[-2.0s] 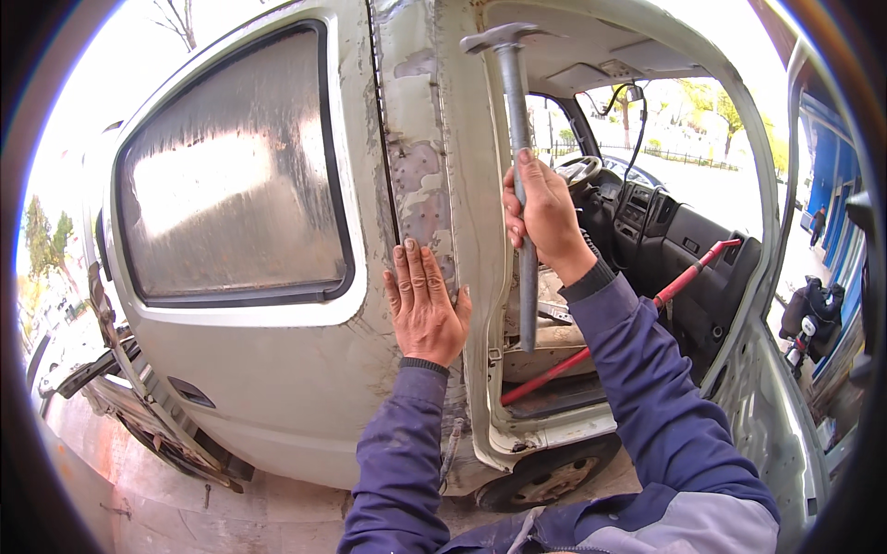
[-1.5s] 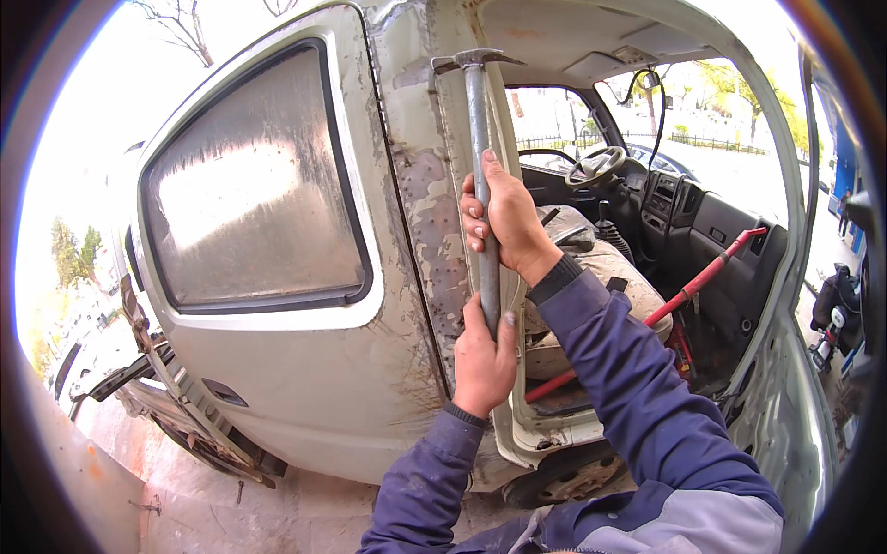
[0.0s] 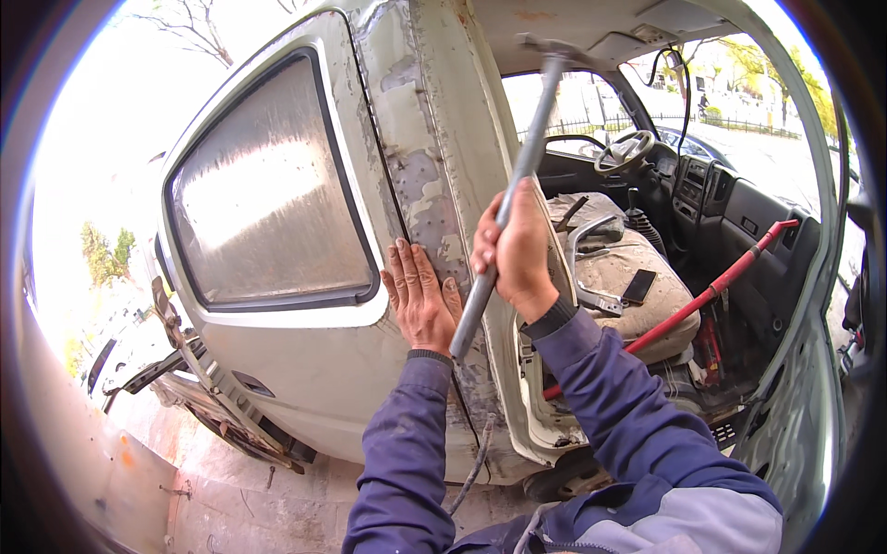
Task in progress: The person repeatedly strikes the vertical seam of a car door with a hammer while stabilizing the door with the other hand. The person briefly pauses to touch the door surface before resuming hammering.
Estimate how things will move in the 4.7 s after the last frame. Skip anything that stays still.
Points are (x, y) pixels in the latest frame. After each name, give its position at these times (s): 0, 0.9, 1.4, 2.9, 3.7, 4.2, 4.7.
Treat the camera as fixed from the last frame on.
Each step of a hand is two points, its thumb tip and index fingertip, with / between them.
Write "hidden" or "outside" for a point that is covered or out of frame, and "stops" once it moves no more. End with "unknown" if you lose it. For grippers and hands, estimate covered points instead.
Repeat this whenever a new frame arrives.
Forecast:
grey metal hammer: (518, 187) (567, 185) (549, 194) (518, 190) (488, 192) (501, 183) (512, 170)
right hand: (529, 180)/(495, 209) (583, 169)/(538, 190) (569, 178)/(528, 198) (534, 183)/(506, 219) (496, 181)/(475, 221) (516, 159)/(489, 199) (524, 162)/(500, 200)

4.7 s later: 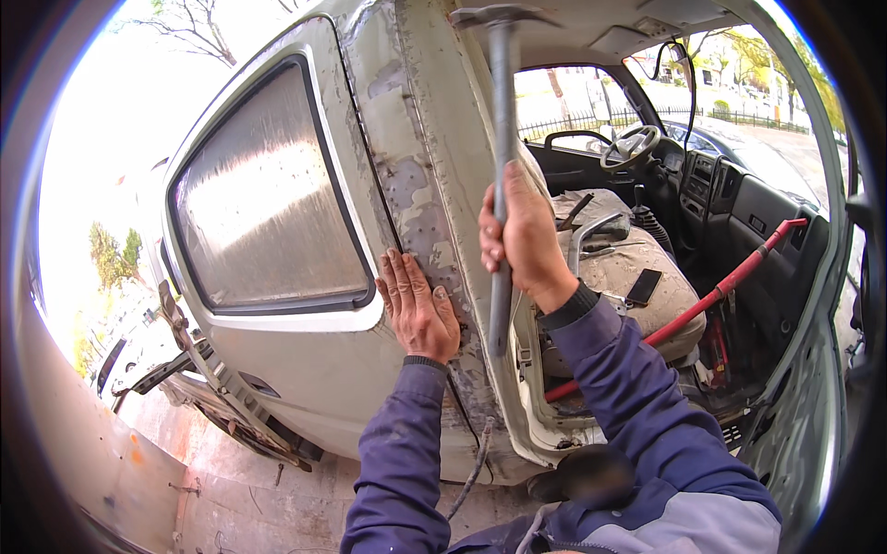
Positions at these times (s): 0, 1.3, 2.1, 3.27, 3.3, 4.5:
grey metal hammer: (503, 173) (493, 154) (484, 142) (465, 35) (467, 38) (515, 253)
left hand: (436, 288)/(405, 253) (438, 289)/(406, 253) (442, 287)/(408, 252) (442, 284)/(406, 249) (440, 282)/(405, 248) (462, 301)/(431, 262)
right hand: (515, 165)/(491, 205) (503, 122)/(482, 161) (482, 138)/(478, 179) (471, 59)/(503, 65) (472, 62)/(504, 69) (515, 304)/(535, 305)

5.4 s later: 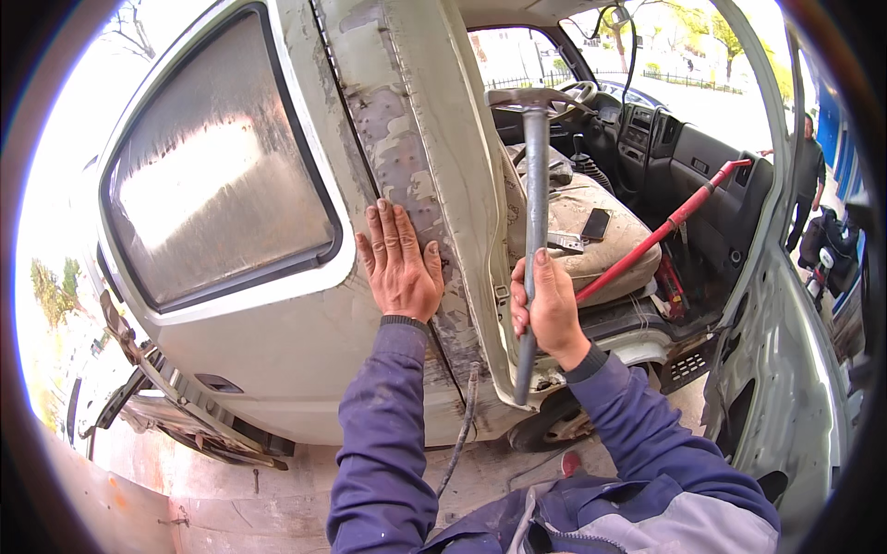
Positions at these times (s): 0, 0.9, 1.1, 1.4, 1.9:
grey metal hammer: (535, 238) (499, 266) (536, 252) (522, 268) (548, 302)
right hand: (539, 252)/(515, 280) (501, 279)/(494, 312) (545, 261)/(521, 289) (526, 271)/(511, 304) (548, 321)/(533, 347)

